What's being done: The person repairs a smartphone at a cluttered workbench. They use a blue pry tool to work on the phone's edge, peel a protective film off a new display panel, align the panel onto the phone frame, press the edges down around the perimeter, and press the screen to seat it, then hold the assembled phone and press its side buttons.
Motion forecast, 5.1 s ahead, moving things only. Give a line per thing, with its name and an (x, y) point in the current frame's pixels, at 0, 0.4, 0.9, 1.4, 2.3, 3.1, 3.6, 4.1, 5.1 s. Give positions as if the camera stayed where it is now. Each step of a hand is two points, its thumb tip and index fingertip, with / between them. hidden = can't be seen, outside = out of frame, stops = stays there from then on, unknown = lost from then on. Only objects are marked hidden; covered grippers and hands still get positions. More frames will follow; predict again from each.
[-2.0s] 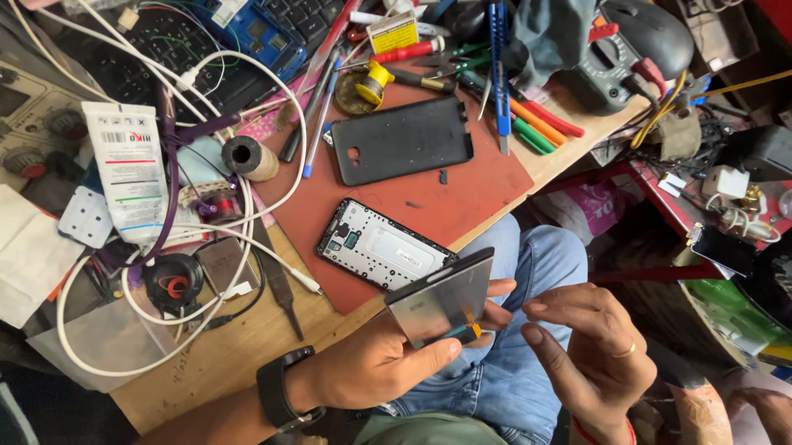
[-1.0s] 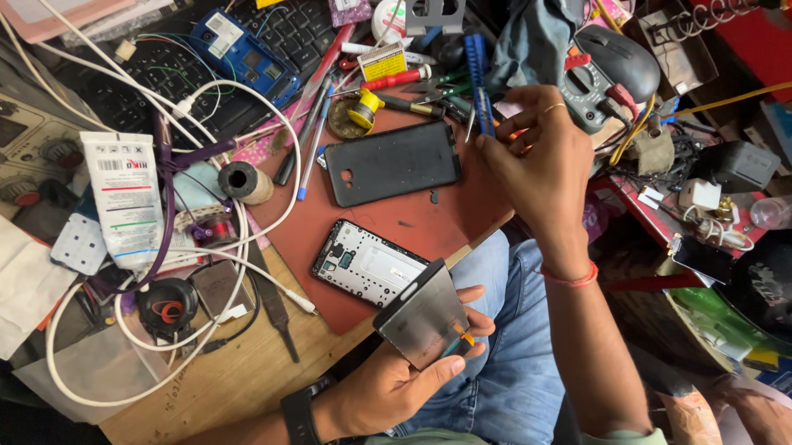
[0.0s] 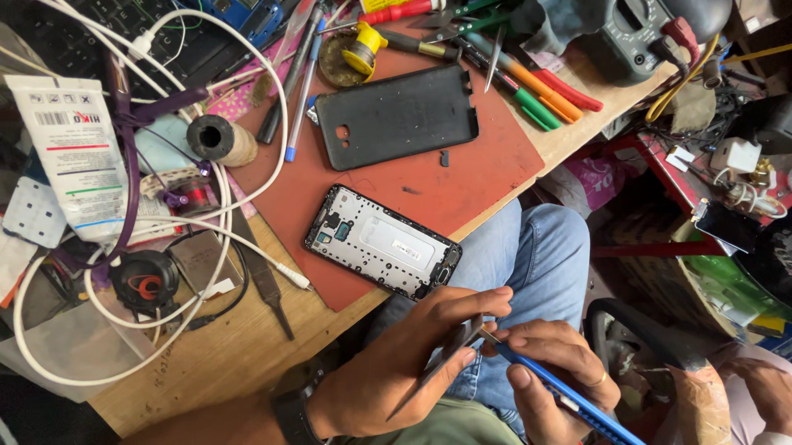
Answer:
blue utility knife (pry tool): (569, 398) (570, 396) (574, 388) (568, 372) (575, 387) (569, 376) (570, 378) (565, 384) (565, 388)
black smartphone display panel: (438, 366) (448, 377) (451, 386) (450, 390) (452, 395) stops
clear protective film with orange print: hidden (448, 377) (451, 386) (450, 390) (452, 395) stops
left hand: (467, 357)/(502, 296) (475, 382)/(496, 307) (474, 396)/(498, 310) (478, 394)/(500, 313) (480, 401)/(502, 314) stops
right hand: (514, 368)/(523, 348) (512, 363)/(520, 344) (521, 370)/(519, 346) (530, 363)/(520, 340) (526, 370)/(524, 347) (530, 366)/(519, 347) (530, 370)/(521, 349) (524, 377)/(519, 355) (519, 385)/(513, 363)

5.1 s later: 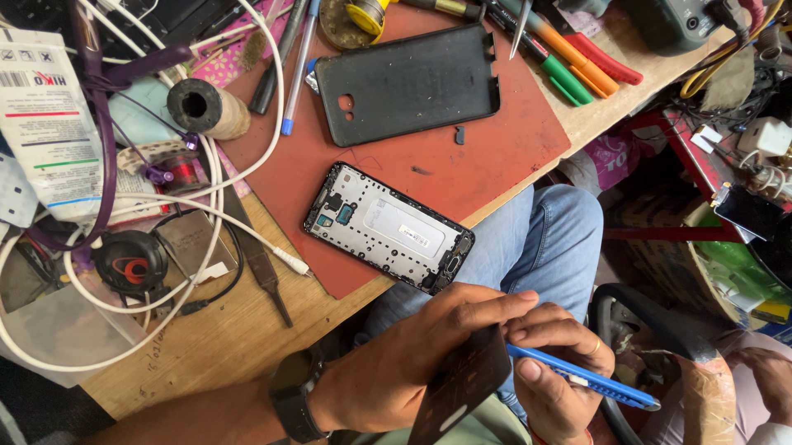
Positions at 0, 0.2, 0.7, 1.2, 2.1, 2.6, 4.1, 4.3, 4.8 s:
blue utility knife (pry tool): (582, 376) (579, 377) (579, 378) (575, 410) (486, 393) (509, 412) (550, 419) (555, 419) (557, 419)
black smartphone display panel: (463, 386) (457, 386) (447, 386) (426, 372) (411, 372) (417, 367) (424, 371) stops
left hand: (493, 395)/(515, 303) (490, 400)/(512, 306) (489, 396)/(515, 305) (444, 358)/(502, 300) (428, 368)/(459, 308) (434, 364)/(463, 303) (460, 405)/(506, 373) (462, 396)/(512, 368) (468, 395)/(511, 368)
right hand: (529, 370)/(522, 347) (526, 372)/(520, 349) (530, 375)/(522, 352) (534, 379)/(536, 366) (444, 344)/(460, 328) (453, 397)/(467, 392) (483, 393)/(495, 365) (480, 386)/(495, 366) (483, 389)/(487, 359)

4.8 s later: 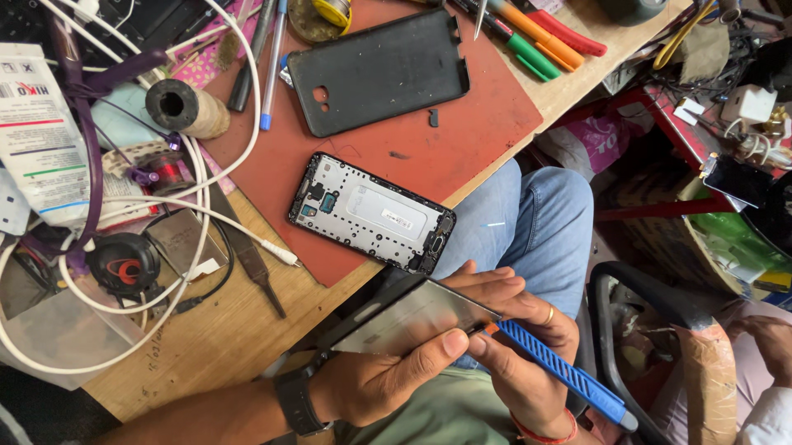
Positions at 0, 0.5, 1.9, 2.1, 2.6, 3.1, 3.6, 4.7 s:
blue utility knife (pry tool): (563, 371) (558, 365) (524, 384) (534, 382) (538, 378) (548, 372) (558, 370) (530, 379)
black smartphone display panel: (412, 320) (397, 292) (383, 285) (383, 284) (385, 289) (390, 300) (395, 303) (391, 290)
left hand: (459, 338)/(508, 309) (436, 326)/(489, 310) (426, 316)/(485, 304) (425, 318)/(485, 304) (427, 322)/(485, 312) (434, 332)/(487, 304) (437, 336)/(491, 301) (414, 339)/(471, 318)
right hand: (480, 346)/(483, 313) (466, 342)/(473, 301) (430, 369)/(454, 303) (443, 355)/(459, 314) (446, 347)/(462, 301) (470, 338)/(473, 311) (478, 330)/(469, 321) (436, 359)/(455, 312)

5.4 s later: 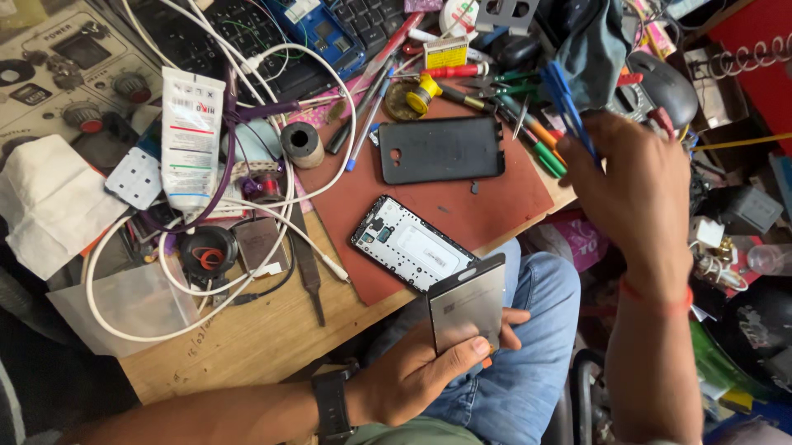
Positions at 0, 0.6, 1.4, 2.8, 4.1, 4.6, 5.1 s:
blue utility knife (pry tool): (569, 111) (609, 5) (563, 42) stops
black smartphone display panel: (468, 309) (499, 348) (498, 401) (532, 334) (443, 211) (390, 193) (389, 195)
clear protective film with orange print: hidden hidden (506, 432) (557, 330) (442, 320) (521, 398) outside
left hand: (481, 344)/(513, 344) (496, 379)/(534, 360) (512, 429)/(538, 396) (511, 355)/(521, 336) (392, 221)/(473, 233) (338, 188)/(422, 174) (338, 193)/(413, 169)
right hand: (567, 139)/(583, 130) (612, 61)/(619, 42) (569, 402)/(482, 332) (583, 305)/(588, 293) (445, 383)/(459, 372) (599, 393)/(591, 417) outside

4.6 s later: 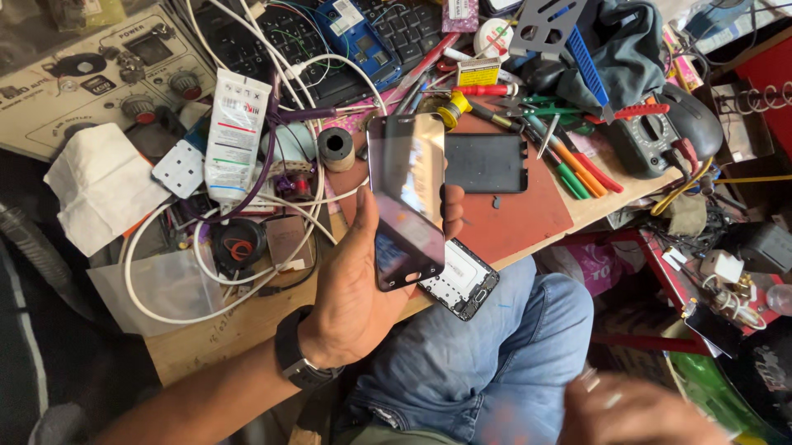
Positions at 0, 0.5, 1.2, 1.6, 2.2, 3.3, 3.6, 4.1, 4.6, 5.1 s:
black smartphone display panel: (407, 201) (406, 203) (423, 212) (394, 177) (465, 211) (383, 161) (378, 157) (414, 174) (444, 221) (451, 250)
clear protective film with orange print: (526, 420) (781, 29) (626, 46) (606, 38) (606, 38) hidden hidden hidden hidden hidden
left hand: (357, 192)/(440, 185) (356, 197)/(431, 179) (379, 204)/(452, 199) (344, 188)/(436, 163) (393, 244)/(362, 136) (376, 195)/(377, 196) (374, 190)/(376, 191) (387, 204)/(392, 169) (422, 217)/(415, 173) (409, 223)/(426, 190)
right hand: (605, 424)/outside outside (664, 83)/(659, 66) (451, 248)/(459, 197) (522, 228)/(515, 208) (429, 200)/(420, 180) (418, 202)/(405, 186) (423, 219)/(405, 205) (434, 222)/(434, 213) (434, 208)/(431, 206)

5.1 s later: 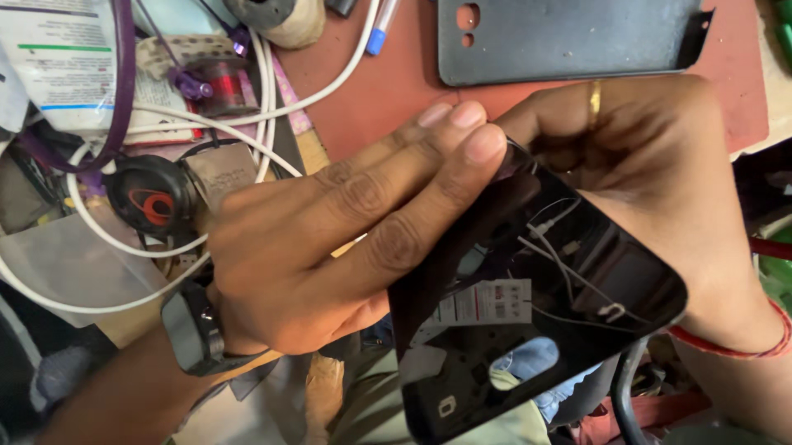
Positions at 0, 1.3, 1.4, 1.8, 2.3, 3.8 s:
black smartphone display panel: (526, 290) (507, 289) (508, 292) (518, 283) (519, 286) (535, 277)
left hand: (428, 242)/(474, 143) (397, 258)/(459, 187) (386, 275)/(459, 187) (400, 247)/(456, 183) (399, 276)/(438, 185) (400, 212)/(486, 195)
right hand: (491, 169)/(484, 150) (467, 185)/(502, 108) (459, 186)/(495, 100) (441, 171)/(498, 24) (427, 161)/(490, 34) (453, 185)/(505, 166)

